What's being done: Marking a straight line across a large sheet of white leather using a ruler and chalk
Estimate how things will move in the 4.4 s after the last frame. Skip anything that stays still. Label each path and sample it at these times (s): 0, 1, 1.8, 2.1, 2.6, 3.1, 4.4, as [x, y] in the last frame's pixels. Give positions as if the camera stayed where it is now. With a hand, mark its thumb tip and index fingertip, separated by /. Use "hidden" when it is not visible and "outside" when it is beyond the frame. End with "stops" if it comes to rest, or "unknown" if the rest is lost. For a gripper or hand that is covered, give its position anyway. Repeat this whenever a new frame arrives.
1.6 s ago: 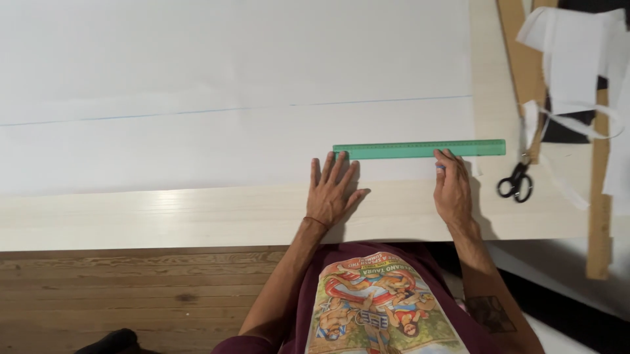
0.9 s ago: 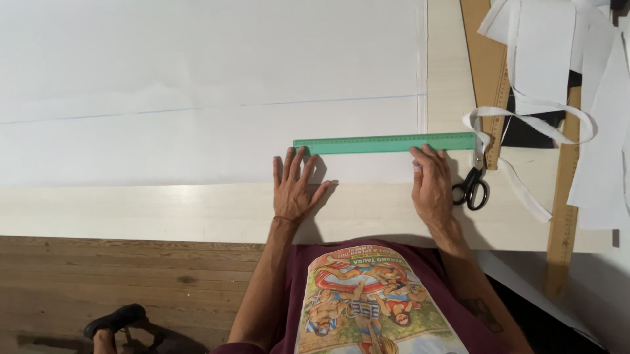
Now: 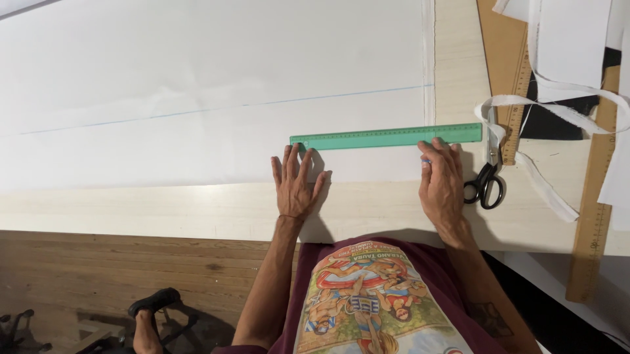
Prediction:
green plastic ruler: [386, 138] [388, 137] [379, 139] [377, 140] [376, 139] [376, 139] [370, 141]
small blue tailor's chalk: [425, 160] [425, 161] [421, 162] [421, 162] [420, 161] [420, 161] [384, 141]
left hand: [326, 173]/[311, 150] [352, 178]/[340, 148] [346, 175]/[335, 150] [345, 175]/[334, 150] [348, 176]/[338, 148] [356, 178]/[346, 147] [353, 176]/[344, 149]
right hand: [425, 160]/[422, 150] [423, 160]/[422, 157] [420, 163]/[416, 150] [418, 162]/[414, 146] [418, 162]/[414, 149] [417, 162]/[414, 149] [385, 141]/[387, 136]

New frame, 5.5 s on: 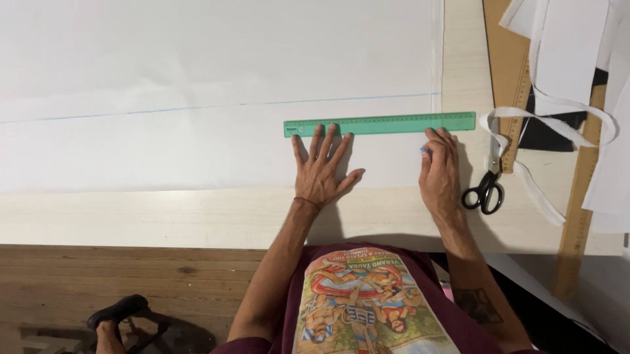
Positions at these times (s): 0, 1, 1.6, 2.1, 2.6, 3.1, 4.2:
small blue tailor's chalk: [425, 149] [382, 120] [360, 115] [360, 115] [362, 113] [362, 112] [288, 118]
right hand: [423, 151]/[425, 149] [381, 122]/[384, 114] [362, 118]/[360, 112] [362, 116]/[360, 111] [366, 116]/[363, 111] [361, 111]/[362, 113] [292, 122]/[289, 115]

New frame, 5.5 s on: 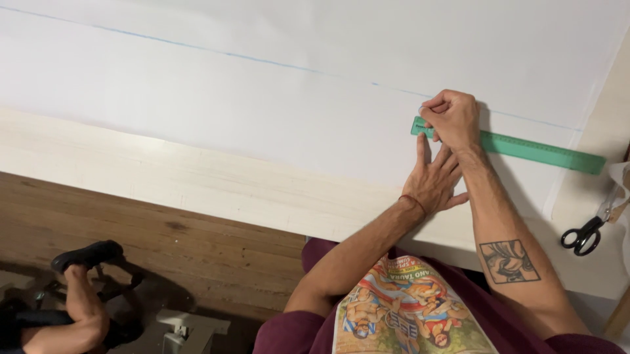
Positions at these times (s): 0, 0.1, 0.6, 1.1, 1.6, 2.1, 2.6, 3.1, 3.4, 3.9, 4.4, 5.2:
green plastic ruler: [506, 145] [507, 147] [508, 146] [510, 154] [424, 149] [382, 120] [373, 117] [368, 115] [370, 114] [371, 113] [364, 114] [354, 113]
small blue tailor's chalk: [421, 110] [422, 114] [422, 111] [557, 160] [466, 186] [425, 158] [416, 158] [414, 155] [416, 155] [416, 153] [356, 103] [351, 100]
left hand: [470, 199]/[472, 155] [471, 197]/[471, 154] [472, 198]/[473, 153] [475, 203]/[475, 153] [393, 189]/[393, 149] [344, 164]/[346, 124] [340, 160]/[339, 121] [338, 158]/[335, 119] [340, 156]/[336, 118] [338, 155]/[336, 116] [335, 156]/[332, 117] [333, 153]/[330, 116]
right hand: [423, 114]/[422, 109] [423, 115]/[422, 110] [424, 111]/[423, 105] [557, 158]/[559, 155] [462, 188]/[465, 184] [421, 158]/[423, 156] [414, 157]/[417, 155] [413, 156]/[414, 155] [415, 154]/[415, 153] [414, 152]/[416, 151] [356, 104]/[361, 99] [354, 102]/[354, 97]

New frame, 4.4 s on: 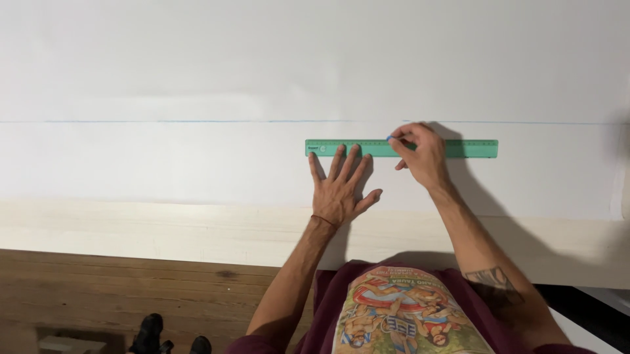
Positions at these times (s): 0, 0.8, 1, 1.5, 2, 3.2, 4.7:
small blue tailor's chalk: [391, 139] [384, 136] [385, 136] [385, 134] [385, 133] [318, 137] [377, 130]
left hand: [380, 192]/[370, 156] [379, 189]/[370, 155] [379, 189]/[370, 155] [380, 189]/[369, 155] [383, 188]/[372, 153] [370, 209]/[366, 172] [378, 207]/[372, 160]
right hand: [391, 140]/[395, 135] [388, 137]/[387, 133] [388, 136]/[387, 132] [387, 134]/[385, 130] [389, 129]/[387, 125] [318, 139]/[320, 133] [377, 132]/[382, 127]

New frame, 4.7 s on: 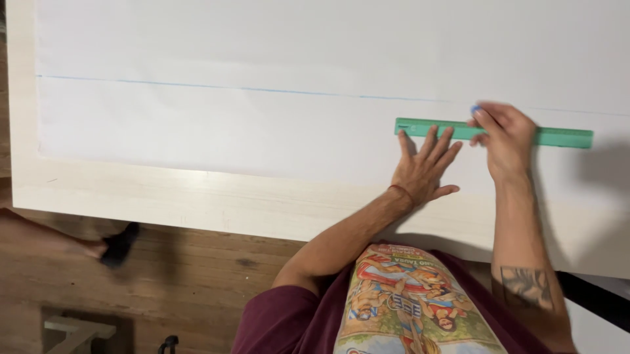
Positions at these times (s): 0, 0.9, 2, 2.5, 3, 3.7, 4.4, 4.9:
green plastic ruler: [493, 133] [406, 150] [358, 127] [356, 124] [356, 122] [349, 121] [344, 121] [342, 120]
small blue tailor's chalk: [475, 110] [455, 174] [406, 154] [403, 153] [403, 152] [370, 118] [333, 110] [333, 107]
left hand: [460, 190]/[461, 142] [370, 184]/[367, 155] [327, 167]/[324, 134] [329, 169]/[320, 131] stops
right hand: [476, 112]/[480, 107] [453, 173]/[454, 170] [402, 154]/[404, 152] [401, 152]/[402, 150] [401, 151]/[402, 149] [372, 120]/[374, 115] [333, 111]/[334, 106] [335, 107]/[335, 102]

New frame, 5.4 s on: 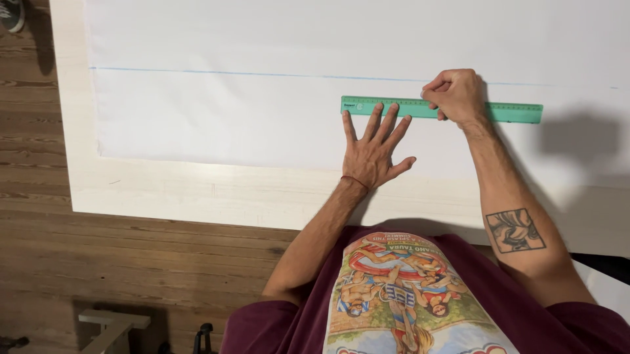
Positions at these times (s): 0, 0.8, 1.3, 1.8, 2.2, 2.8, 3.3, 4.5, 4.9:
green plastic ruler: [441, 109] [441, 114] [437, 113] [433, 110] [434, 110] [448, 114] [360, 128] [311, 103] [303, 103]
small blue tailor's chalk: [423, 94] [356, 95] [350, 95] [346, 93] [346, 90] [467, 108] [397, 155] [358, 132] [354, 135]
left hand: [416, 159]/[411, 117] [414, 163]/[409, 123] [412, 162]/[405, 123] [415, 159]/[405, 119] [416, 159]/[405, 119] [416, 162]/[411, 116] [330, 170]/[325, 135] [287, 151]/[279, 112] [283, 145]/[270, 111]
right hand: [424, 94]/[423, 88] [357, 97]/[358, 88] [350, 97]/[353, 91] [349, 92]/[349, 92] [350, 91]/[349, 89] [464, 106]/[468, 103] [397, 159]/[395, 153] [355, 134]/[357, 130] [351, 134]/[354, 130]

